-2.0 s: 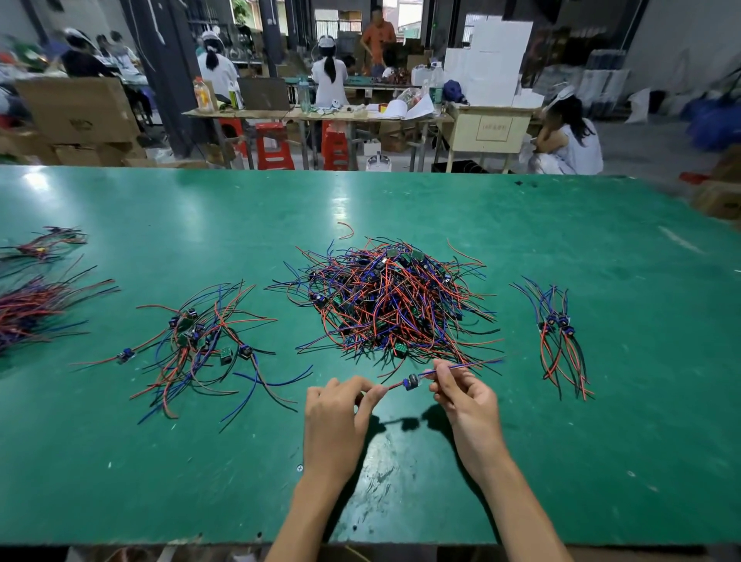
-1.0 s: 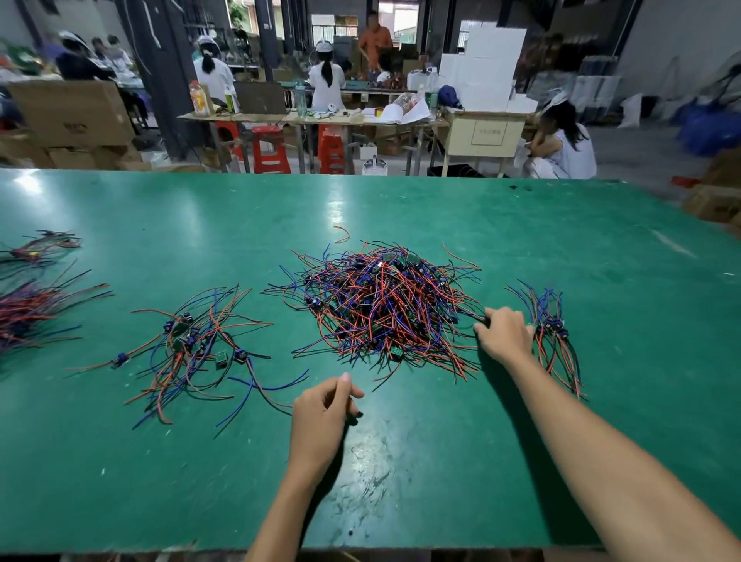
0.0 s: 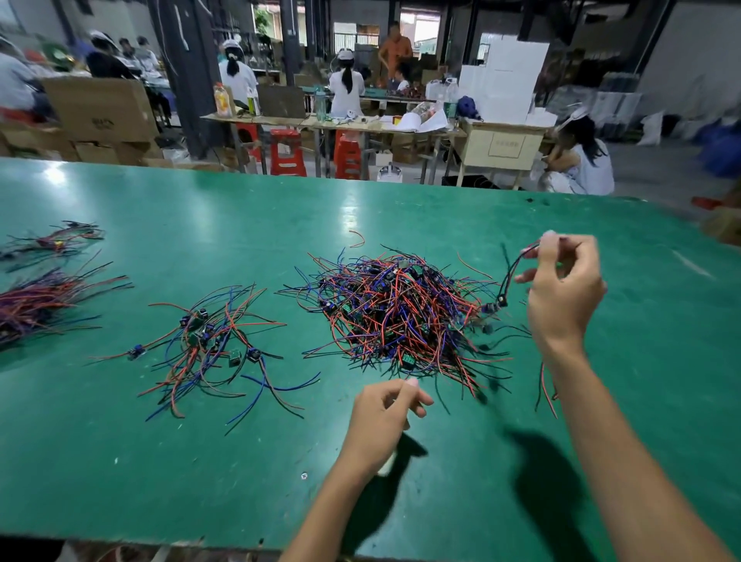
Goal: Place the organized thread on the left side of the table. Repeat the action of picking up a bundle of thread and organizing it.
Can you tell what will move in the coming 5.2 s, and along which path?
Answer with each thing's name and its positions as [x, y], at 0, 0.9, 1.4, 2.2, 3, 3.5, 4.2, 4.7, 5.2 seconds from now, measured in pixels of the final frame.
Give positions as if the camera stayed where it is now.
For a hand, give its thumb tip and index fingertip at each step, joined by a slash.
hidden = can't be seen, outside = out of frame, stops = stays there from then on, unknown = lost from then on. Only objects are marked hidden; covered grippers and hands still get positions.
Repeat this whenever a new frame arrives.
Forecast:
small circuit board with red, black and blue wires: [487, 309] [378, 320] [352, 317] hidden hidden hidden hidden hidden hidden
small circuit board with red, black and blue wires: [501, 300] [474, 288] [504, 334] [469, 400] [424, 384] [398, 365] [405, 419] [408, 431] [408, 458]
left hand: [415, 378]/[432, 404] [378, 317]/[384, 319] [345, 317]/[350, 313] [286, 346]/[278, 328] [408, 363]/[420, 366] [383, 367]/[388, 364] [407, 404]/[420, 414] [411, 411]/[424, 431] [419, 441]/[434, 462]
right hand: [551, 232]/[547, 246] [525, 270]/[512, 276] [525, 321]/[524, 319] [486, 411]/[466, 393] [457, 390]/[469, 366] [415, 361]/[403, 360] [406, 383]/[394, 391] [410, 396]/[391, 402] [439, 374]/[421, 373]

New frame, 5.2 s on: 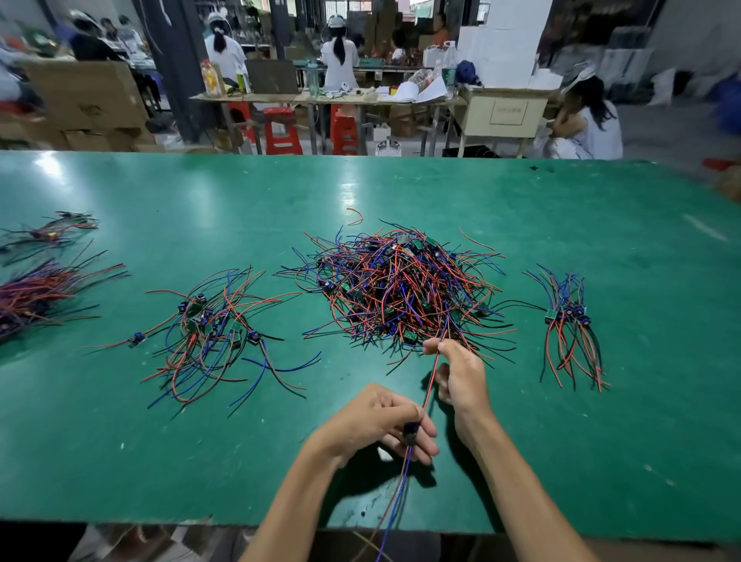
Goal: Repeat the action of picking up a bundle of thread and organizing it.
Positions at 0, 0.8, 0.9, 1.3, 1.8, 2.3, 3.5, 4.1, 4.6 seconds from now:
small circuit board with red, black and blue wires: [411, 432] [380, 367] [389, 372] [415, 369] [416, 403] [412, 412] [410, 393] [416, 376] [484, 350]
left hand: [422, 416]/[437, 436] [371, 361]/[378, 363] [378, 365]/[383, 369] [406, 389]/[400, 369] [419, 389]/[426, 378] [408, 389]/[422, 397] [403, 387]/[418, 388] [400, 397]/[405, 381] [369, 368]/[379, 370]
right hand: [441, 349]/[423, 348] [396, 375]/[396, 360] [397, 376]/[396, 368] [423, 355]/[412, 360] [412, 375]/[402, 380] [411, 379]/[392, 379] [427, 356]/[413, 361] [449, 360]/[438, 343] [508, 309]/[498, 308]

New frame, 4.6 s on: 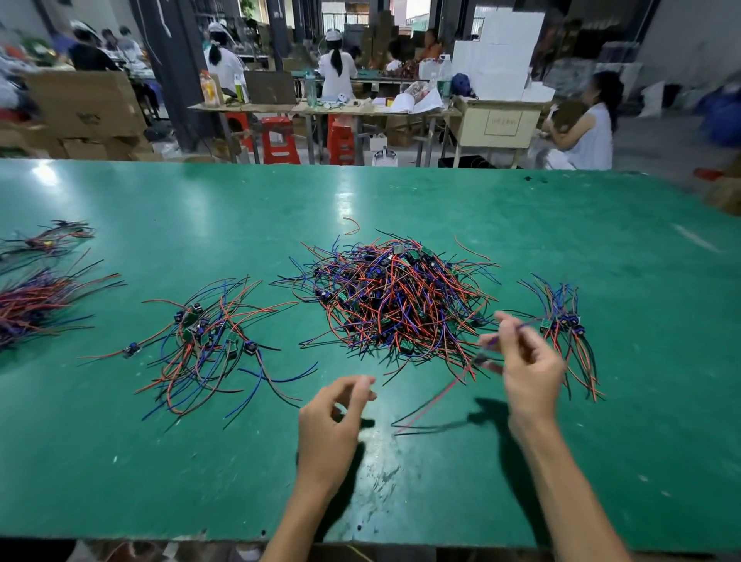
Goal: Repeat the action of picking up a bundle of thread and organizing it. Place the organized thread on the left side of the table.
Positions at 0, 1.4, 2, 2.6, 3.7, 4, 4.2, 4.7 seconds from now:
small circuit board with red, black and blue wires: hidden [508, 287] [343, 360] [315, 337] hidden hidden hidden hidden
small circuit board with red, black and blue wires: hidden hidden hidden hidden hidden [379, 347] [382, 357] [385, 365]
left hand: [365, 379]/[375, 381] [341, 372]/[363, 385] [357, 364]/[375, 368] [318, 340]/[332, 341] [329, 335]/[327, 334] [354, 370]/[353, 365] [376, 404]/[373, 403] [381, 348]/[390, 382]
right hand: [503, 320]/[493, 318] [508, 289]/[512, 273] [374, 409]/[377, 413] [397, 384]/[385, 398] [393, 388]/[384, 403] [386, 347]/[371, 362] [383, 346]/[377, 362] [384, 375]/[393, 396]

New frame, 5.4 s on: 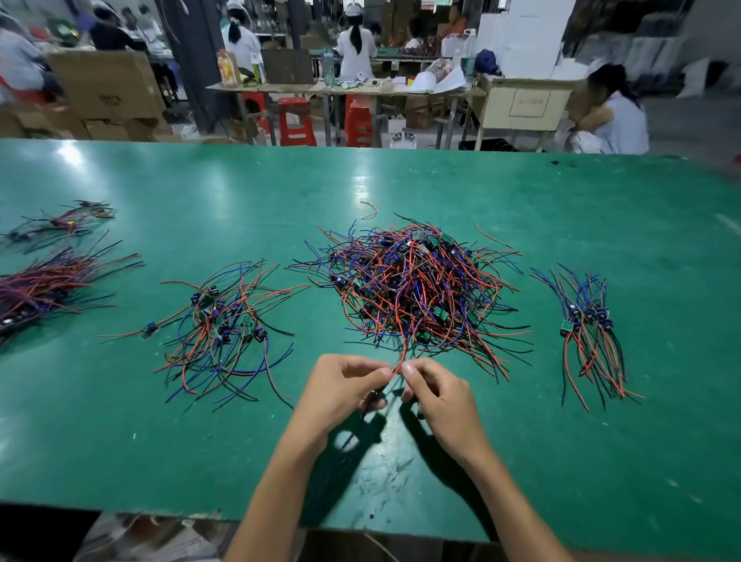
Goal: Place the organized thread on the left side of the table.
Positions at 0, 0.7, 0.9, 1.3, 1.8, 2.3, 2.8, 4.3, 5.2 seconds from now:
small circuit board with red, black and blue wires: [377, 394] [388, 381] [409, 372] [411, 377] [410, 381] [399, 377] [402, 381] [405, 336] [449, 391]
left hand: [392, 368]/[394, 367] [406, 372]/[414, 379] [414, 373]/[421, 361] [396, 386]/[412, 362] [423, 372]/[427, 380] [418, 366]/[428, 377] [419, 373]/[423, 387] [398, 324]/[416, 321] [410, 354]/[424, 369]
right hand: [404, 366]/[397, 379] [415, 365]/[414, 375] [434, 356]/[433, 365] [435, 360]/[436, 353] [433, 361]/[429, 361] [430, 358]/[422, 369] [430, 366]/[414, 367] [398, 386]/[403, 361] [451, 367]/[445, 385]

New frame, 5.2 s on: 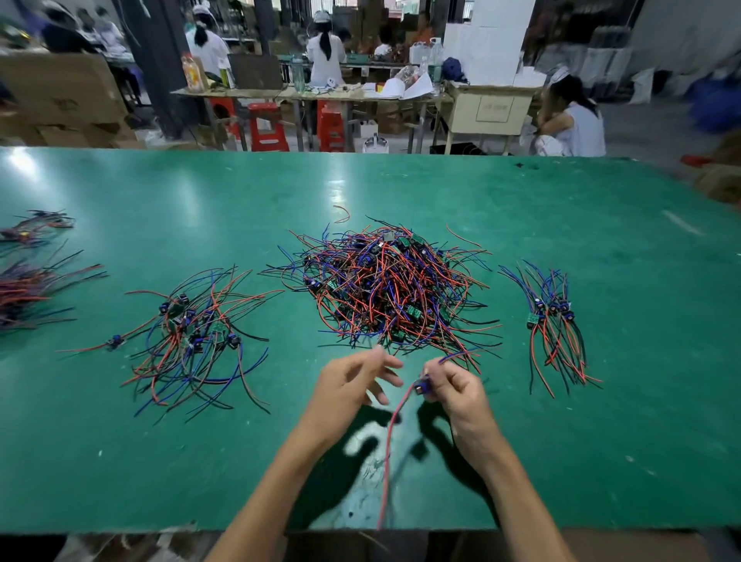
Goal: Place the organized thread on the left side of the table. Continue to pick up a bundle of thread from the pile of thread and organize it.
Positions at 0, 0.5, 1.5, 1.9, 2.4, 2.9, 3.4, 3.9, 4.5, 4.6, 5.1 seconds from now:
small circuit board with red, black and blue wires: [423, 386] [402, 400] [393, 394] [415, 375] [409, 367] [412, 378] [471, 342] hidden hidden hidden hidden
left hand: [384, 352]/[398, 366] [406, 382]/[417, 393] [401, 376]/[412, 388] [389, 389]/[401, 391] [388, 389]/[387, 380] [379, 382]/[382, 391] [391, 388]/[391, 402] [354, 366]/[366, 382] [342, 360]/[360, 378] [340, 359]/[357, 377] [347, 359]/[367, 377]
right hand: [424, 363]/[419, 381] [412, 367]/[399, 369] [420, 332]/[405, 349] [430, 342]/[425, 353] [442, 349]/[430, 348] [444, 349]/[432, 345] [494, 307]/[482, 304] [470, 263]/[470, 264] [419, 252]/[424, 241] [413, 253]/[417, 252] [421, 258]/[424, 257]

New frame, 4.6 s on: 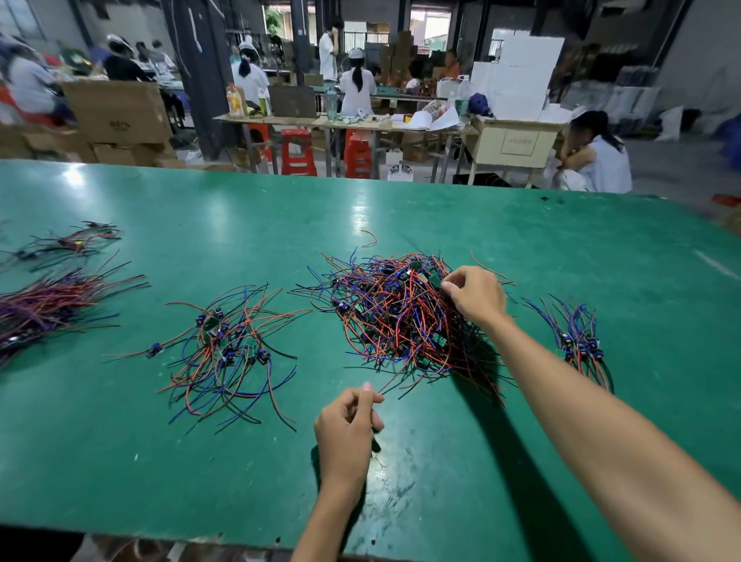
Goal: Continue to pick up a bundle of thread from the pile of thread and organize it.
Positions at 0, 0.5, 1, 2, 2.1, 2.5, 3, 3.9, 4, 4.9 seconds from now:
small circuit board with red, black and blue wires: [437, 279] [447, 279] [402, 353] hidden hidden hidden hidden hidden hidden hidden
small circuit board with red, black and blue wires: hidden hidden hidden hidden [402, 363] [405, 368] [405, 370] [423, 382] [420, 388] [414, 395]
left hand: [368, 382]/[384, 401] [375, 382]/[394, 402] [383, 348]/[394, 351] [300, 346]/[301, 335] [359, 365]/[355, 357] [396, 362]/[401, 374] [419, 382]/[405, 395] [392, 419]/[402, 418] [394, 393]/[406, 403] [426, 393]/[427, 402]
right hand: [441, 281]/[444, 281] [451, 287]/[454, 287] [419, 349]/[419, 346] [399, 357]/[405, 376] [400, 357]/[405, 368] [400, 387]/[404, 393] [426, 370]/[412, 374] [432, 377]/[429, 374] [428, 383]/[423, 380] [427, 383]/[415, 380]

